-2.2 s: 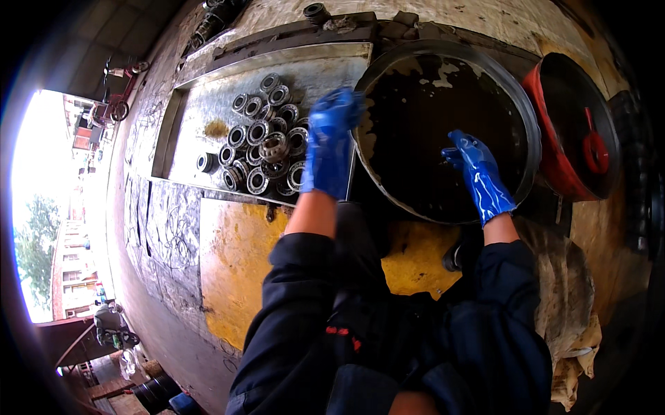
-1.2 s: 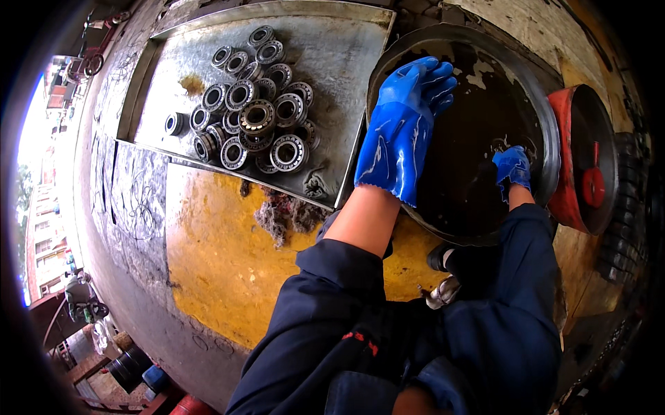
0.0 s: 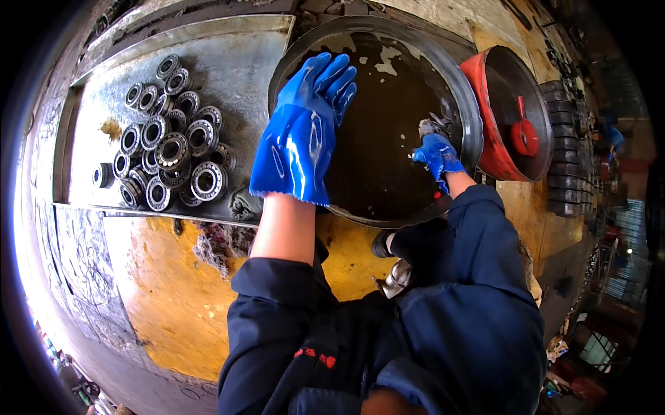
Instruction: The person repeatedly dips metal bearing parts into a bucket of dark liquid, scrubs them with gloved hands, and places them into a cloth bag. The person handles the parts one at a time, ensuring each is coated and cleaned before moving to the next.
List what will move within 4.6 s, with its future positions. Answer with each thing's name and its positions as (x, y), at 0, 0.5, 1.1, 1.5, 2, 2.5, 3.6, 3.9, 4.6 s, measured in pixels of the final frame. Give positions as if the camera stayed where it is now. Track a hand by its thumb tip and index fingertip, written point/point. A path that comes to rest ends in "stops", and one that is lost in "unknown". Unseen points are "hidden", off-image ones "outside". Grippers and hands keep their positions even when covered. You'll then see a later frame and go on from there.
steel roller bearing: (428, 130) (389, 175) (388, 167) (388, 163) (383, 161) (396, 163) (390, 175) (391, 178) (395, 172)
left hand: (310, 61)/(328, 56) (302, 63)/(326, 53) (308, 64)/(332, 54) (322, 59)/(339, 54) (317, 62)/(335, 57) (327, 59)/(343, 55) (279, 58)/(306, 47) (286, 55)/(311, 46) (284, 55)/(310, 45)
right hand: (411, 150)/(419, 140) (389, 176)/(393, 172) (381, 177)/(393, 172) (381, 172)/(394, 167) (374, 176)/(380, 170) (391, 171)/(399, 165) (396, 179)/(396, 172) (394, 184)/(393, 179) (388, 181)/(387, 180)

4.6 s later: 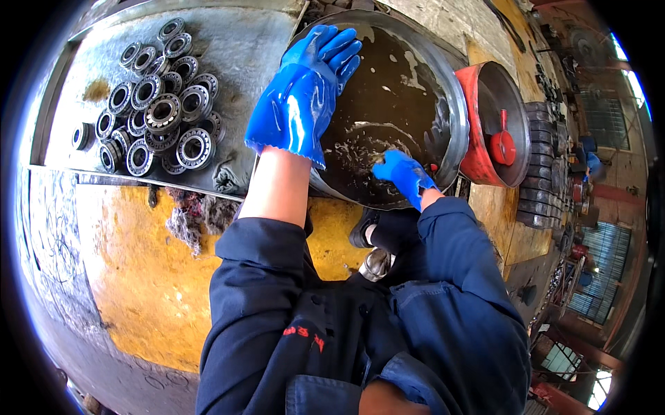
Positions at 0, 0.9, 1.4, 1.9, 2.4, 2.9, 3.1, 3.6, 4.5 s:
steel roller bearing: (382, 162) (372, 172) (371, 172) (371, 171) (368, 170) (373, 168) (381, 163) hidden hidden
left hand: (314, 28)/(335, 26) (366, 31)/(379, 42) (388, 46)/(378, 51) (385, 46)/(375, 50) (389, 46)/(377, 48) (393, 44)/(382, 49) (398, 46)/(394, 59) (387, 159)/(369, 124) (359, 155)/(347, 131)
right hand: (375, 169)/(373, 169) (374, 174)/(375, 170) (375, 174)/(378, 169) (373, 168)/(373, 168) (375, 168)/(377, 166) (375, 168)/(376, 168) (378, 168)/(376, 168) (373, 162)/(371, 144) (371, 159)/(372, 152)

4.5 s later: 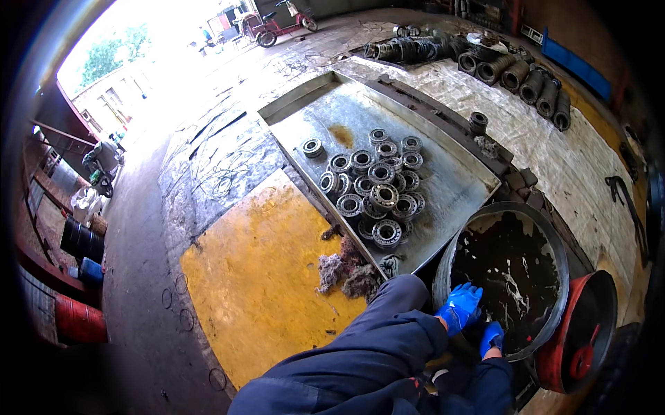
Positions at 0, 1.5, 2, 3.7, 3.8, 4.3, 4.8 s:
left hand: (477, 309)/(479, 288) (474, 310)/(477, 298) (480, 311)/(474, 302) stops

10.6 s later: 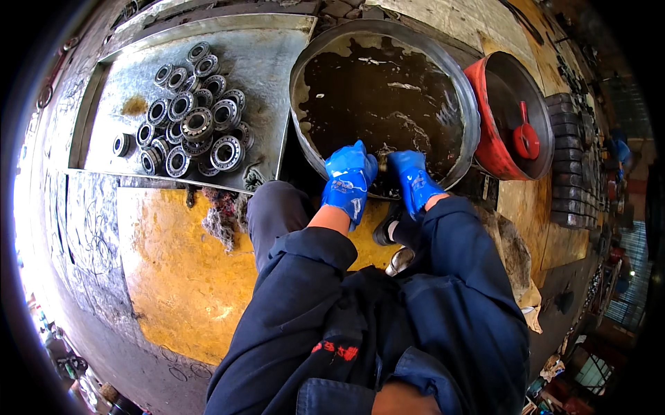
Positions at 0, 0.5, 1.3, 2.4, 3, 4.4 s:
steel roller bearing: (383, 160) (386, 164) (393, 165) (396, 145) (402, 125) (398, 130)
left hand: (370, 156)/(358, 152) (372, 156)/(360, 151) (368, 156)/(355, 152) (362, 154)/(354, 149) (351, 156)/(344, 151) (387, 129)/(398, 138)
right hand: (392, 169)/(395, 167) (388, 170)/(391, 165) (394, 169)/(394, 166) (407, 146)/(416, 143) (419, 132)/(413, 132) (416, 132)/(416, 128)

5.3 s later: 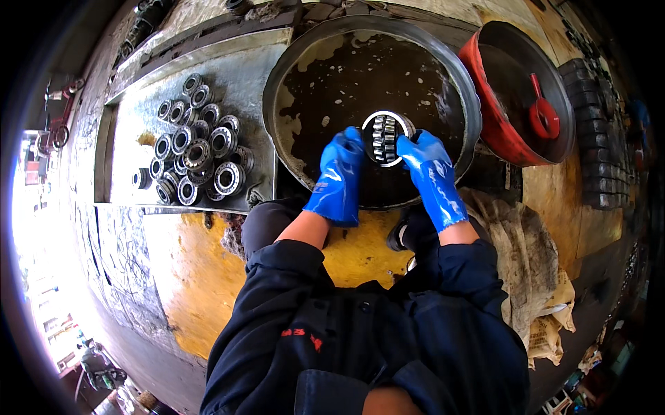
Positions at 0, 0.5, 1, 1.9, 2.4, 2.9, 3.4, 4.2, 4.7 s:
steel roller bearing: (388, 138) (387, 138) (394, 135) (387, 132) (376, 133) (374, 132) (376, 134) (386, 132) (392, 129)
left hand: (356, 131)/(356, 138) (338, 164)/(338, 160) (384, 138)/(380, 126) (344, 97)/(359, 116) (362, 117)/(366, 114) (355, 142)/(345, 110) (351, 150)/(343, 110) (371, 107)/(367, 113) (387, 116)/(382, 104)
right hand: (402, 138)/(408, 142) (403, 139)/(401, 140) (411, 135)/(406, 135) (408, 137)/(398, 128) (416, 107)/(395, 113) (415, 115)/(401, 118) (412, 117)/(405, 115) (404, 114)/(402, 114) (413, 109)/(406, 111)

